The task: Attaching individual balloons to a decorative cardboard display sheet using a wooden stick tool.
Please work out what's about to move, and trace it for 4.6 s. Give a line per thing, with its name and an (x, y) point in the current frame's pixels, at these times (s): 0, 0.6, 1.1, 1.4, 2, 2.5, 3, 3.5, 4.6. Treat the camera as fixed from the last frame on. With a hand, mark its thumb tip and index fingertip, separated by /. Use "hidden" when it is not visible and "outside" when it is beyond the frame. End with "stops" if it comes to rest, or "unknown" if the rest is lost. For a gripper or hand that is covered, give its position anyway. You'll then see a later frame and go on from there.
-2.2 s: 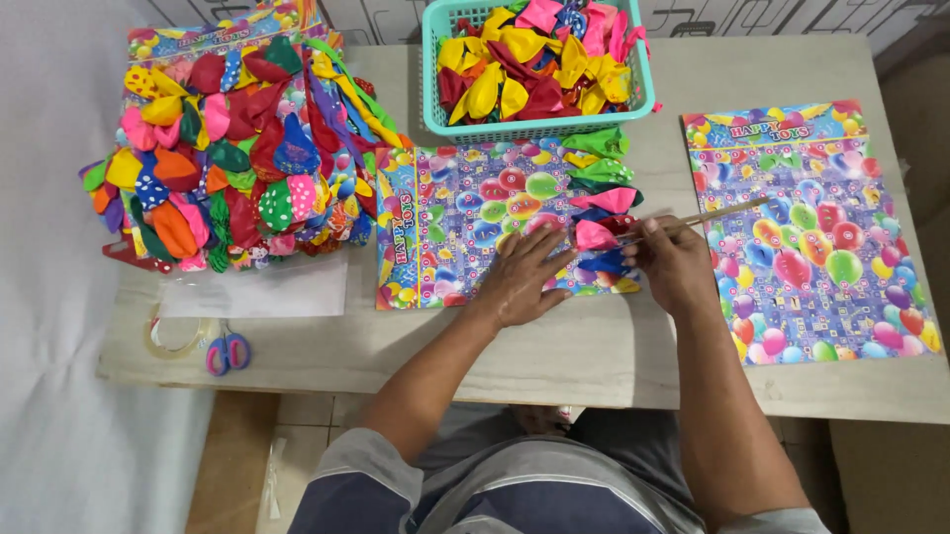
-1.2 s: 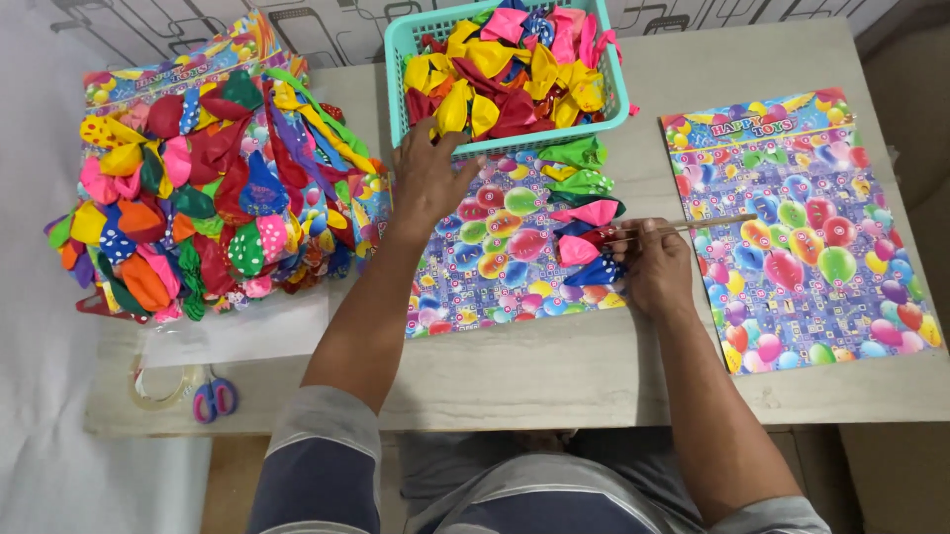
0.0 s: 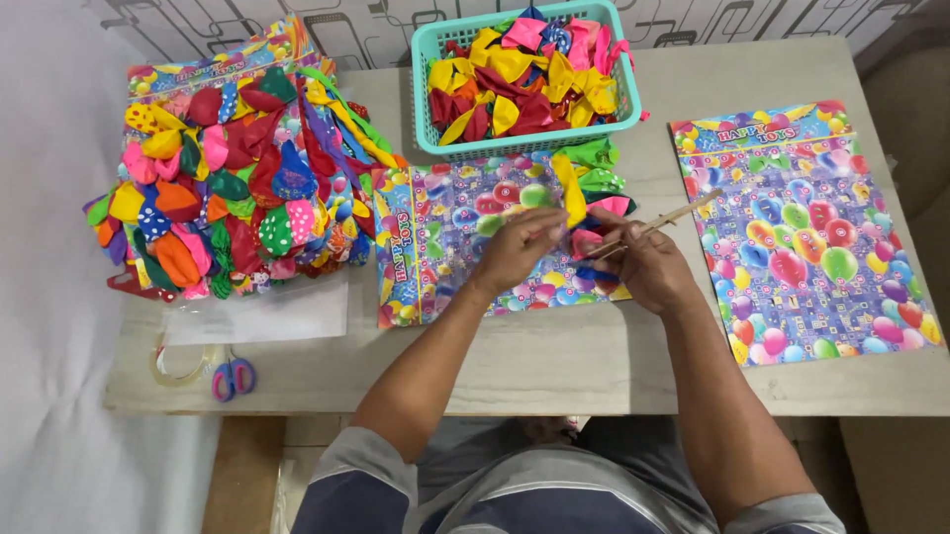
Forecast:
wooden stick tool: (655, 224) (657, 218) (684, 225) (685, 226) (683, 229) (717, 218) (666, 224) (660, 227) (655, 235)
yellow balloon: (570, 190) (578, 250) (605, 248) (601, 249) (599, 252) (605, 245) (590, 249) (588, 249) (585, 261)
left hand: (559, 229)/(569, 213) (581, 270)/(586, 219) (565, 248)/(563, 242) (555, 248)/(562, 239) (556, 253)/(561, 242) (564, 256)/(569, 249) (564, 257)/(572, 252) (564, 258)/(570, 252) (572, 269)/(579, 251)
right hand: (629, 224)/(604, 241) (632, 225)/(610, 243) (657, 230)/(639, 248) (660, 231)/(644, 247) (656, 233)/(642, 249) (670, 216)/(649, 229) (616, 224)/(601, 234) (612, 224)/(599, 235) (605, 240)/(602, 255)

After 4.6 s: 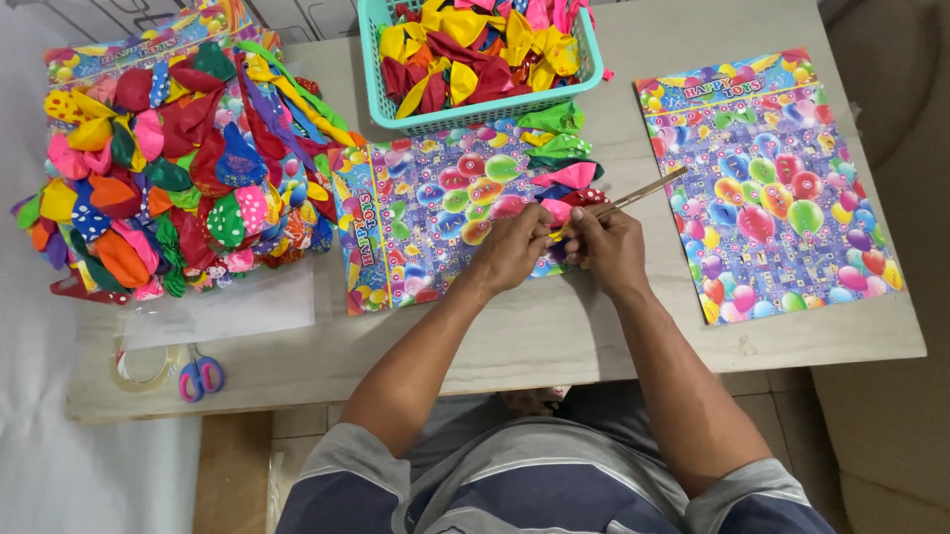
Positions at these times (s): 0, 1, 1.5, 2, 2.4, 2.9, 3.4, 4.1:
wooden stick tool: (626, 200) (616, 221) (661, 204) (677, 211) (683, 217) (684, 217) (598, 203) (604, 204)
yellow balloon: (558, 231) (564, 259) (583, 246) (588, 251) (598, 256) (593, 257) (639, 275) (639, 275)
left hand: (545, 241)/(551, 222) (547, 268)/(542, 230) (542, 277)/(536, 243) (543, 269)/(545, 243) (551, 263)/(548, 225) (557, 251)/(574, 233) (556, 253)/(559, 237) (558, 252)/(561, 235)
right hand: (576, 209)/(574, 225) (563, 234)/(564, 248) (608, 211)/(599, 227) (627, 212)/(610, 227) (650, 214)/(621, 232) (655, 218)/(627, 233) (569, 232)/(575, 224) (573, 237)/(577, 247)

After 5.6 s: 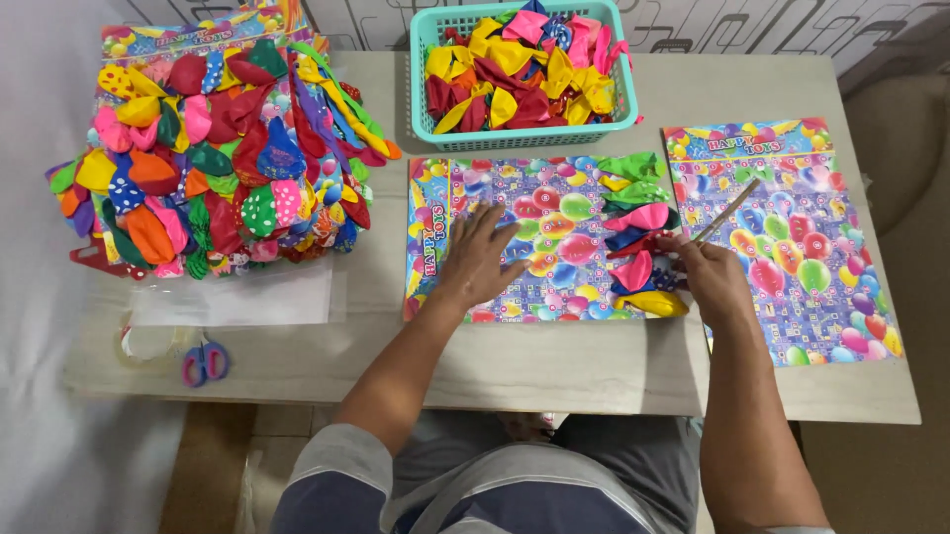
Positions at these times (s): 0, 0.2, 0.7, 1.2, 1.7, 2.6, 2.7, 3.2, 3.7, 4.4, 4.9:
wooden stick tool: (712, 227) (765, 204) (626, 188) (623, 215) (624, 215) (624, 216) (626, 215) (631, 212) (630, 212) (631, 179) (632, 186)
left hand: (529, 262)/(518, 228) (525, 269)/(515, 231) (538, 240)/(525, 208) (540, 263)/(532, 232) (536, 271)/(528, 241) (531, 274)/(526, 240) (531, 273)/(526, 241) (532, 273)/(527, 241) (536, 262)/(529, 234) (532, 231)/(523, 198) (530, 138)/(512, 127)
right hand: (665, 234)/(665, 249) (731, 201)/(688, 200) (586, 187)/(572, 186) (578, 225)/(575, 246) (588, 235)/(578, 255) (590, 237)/(578, 252) (591, 235)/(579, 250) (593, 235)/(581, 252) (595, 231)/(582, 248) (581, 186)/(573, 206) (591, 185)/(576, 198)

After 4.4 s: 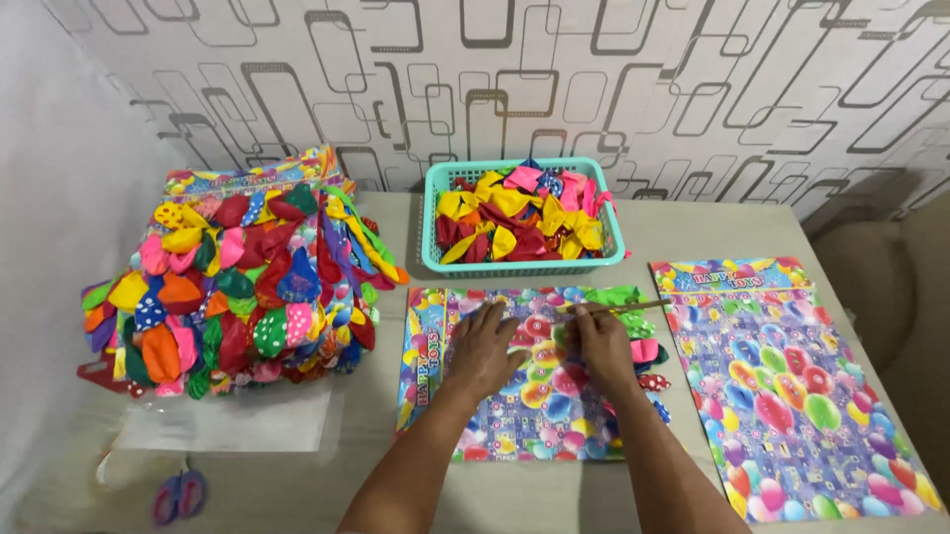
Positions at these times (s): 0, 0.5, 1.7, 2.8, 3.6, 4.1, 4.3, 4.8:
wooden stick tool: (617, 309) (620, 315) (572, 327) (583, 350) (598, 342) (601, 341) (604, 339) (662, 332)
yellow balloon: (503, 242) (504, 237) (512, 324) (526, 348) (550, 332) (558, 336) stops
left hand: (526, 355)/(518, 322) (523, 269)/(507, 259) (496, 314)/(502, 317) (531, 347)/(525, 342) (513, 337)/(517, 333) (522, 342)/(521, 332) (517, 336)/(520, 329) (527, 334)/(528, 329)
right hand: (571, 314)/(565, 332) (581, 312)/(568, 324) (534, 335)/(528, 344) (554, 350)/(535, 350) (592, 337)/(569, 326) (597, 336)/(572, 326) (592, 335)/(566, 328) (623, 327)/(606, 330)

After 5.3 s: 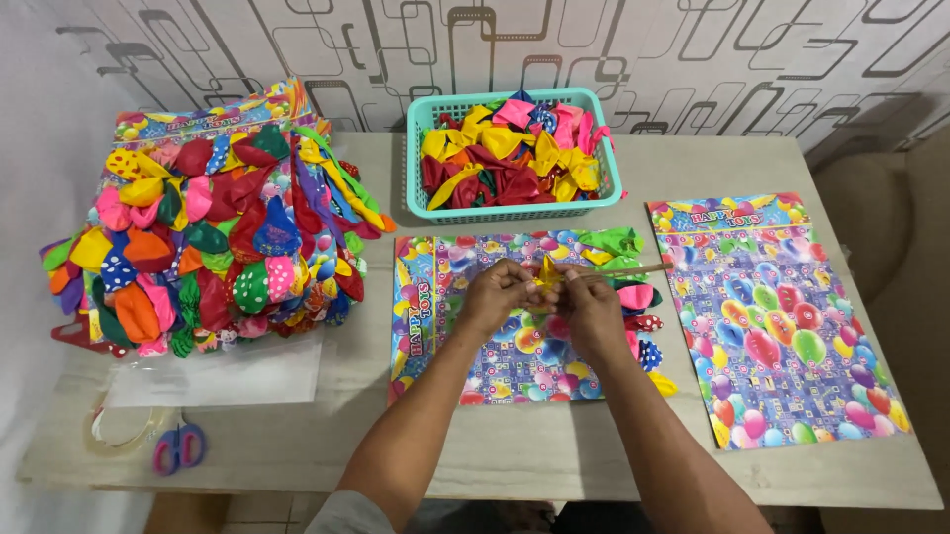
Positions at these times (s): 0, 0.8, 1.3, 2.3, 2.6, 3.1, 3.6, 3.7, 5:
wooden stick tool: (601, 274) (599, 273) (635, 269) (603, 247) (596, 249) (595, 260) (607, 254) (607, 254) (618, 254)
yellow balloon: (548, 274) (546, 271) (561, 272) (571, 239) (569, 239) (571, 242) (562, 251) (560, 249) (566, 244)
left hand: (535, 284)/(531, 275) (537, 287)/(536, 274) (537, 276)/(538, 263) (527, 252)/(525, 244) (524, 246)/(529, 245) (524, 243)/(528, 242) (525, 259)/(533, 235) (529, 268)/(535, 241) (492, 194)/(498, 188)
right hand: (570, 272)/(556, 266) (553, 279)/(551, 277) (593, 262)/(587, 272) (549, 250)/(557, 266) (547, 250)/(554, 265) (549, 259)/(548, 265) (564, 253)/(560, 263) (562, 252)/(558, 263) (572, 254)/(565, 259)

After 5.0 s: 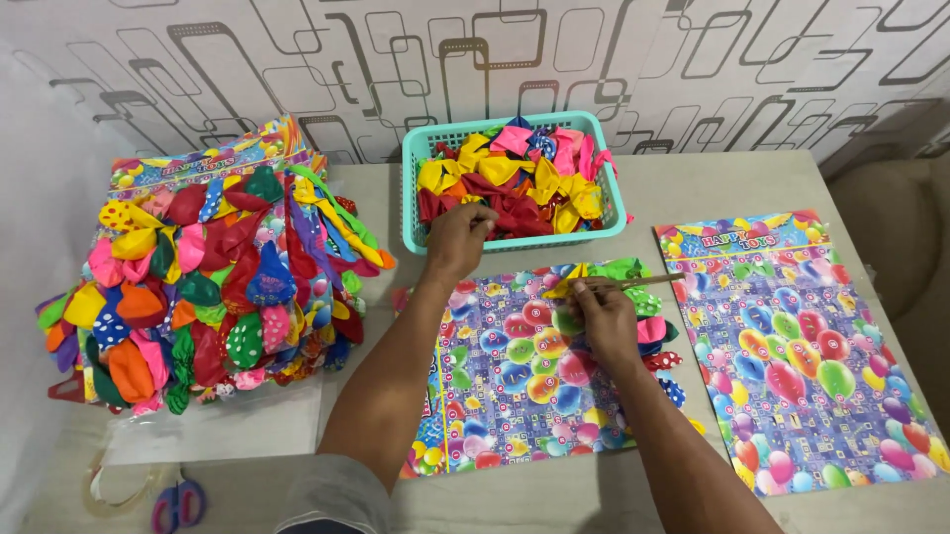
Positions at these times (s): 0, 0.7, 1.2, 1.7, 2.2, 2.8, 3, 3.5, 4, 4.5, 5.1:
wooden stick tool: (625, 283) (622, 282) (630, 280) (625, 264) (604, 286) (637, 286) (624, 287) (603, 301) (604, 297) (680, 253) (599, 267)
red balloon: (514, 220) (506, 220) (509, 249) (536, 323) (535, 320) (549, 316) (544, 318) (544, 323) (548, 323) (616, 251) (557, 285)
left hand: (491, 224)/(497, 217) (498, 234)/(490, 217) (507, 258)/(512, 256) (529, 321)/(534, 306) (509, 315)/(514, 310) (513, 310)/(519, 307) (518, 311)/(525, 307) (524, 315)/(531, 309) (539, 318)/(538, 309) (521, 289)/(525, 264) (531, 276)/(531, 275)
right hand: (577, 285)/(570, 290) (578, 284)/(571, 288) (583, 279)/(575, 284) (574, 259)/(558, 254) (562, 285)/(542, 297) (591, 279)/(575, 278) (579, 288)/(560, 291) (556, 300)/(540, 304) (564, 297)/(555, 313) (618, 245)/(604, 253) (547, 271)/(548, 284)

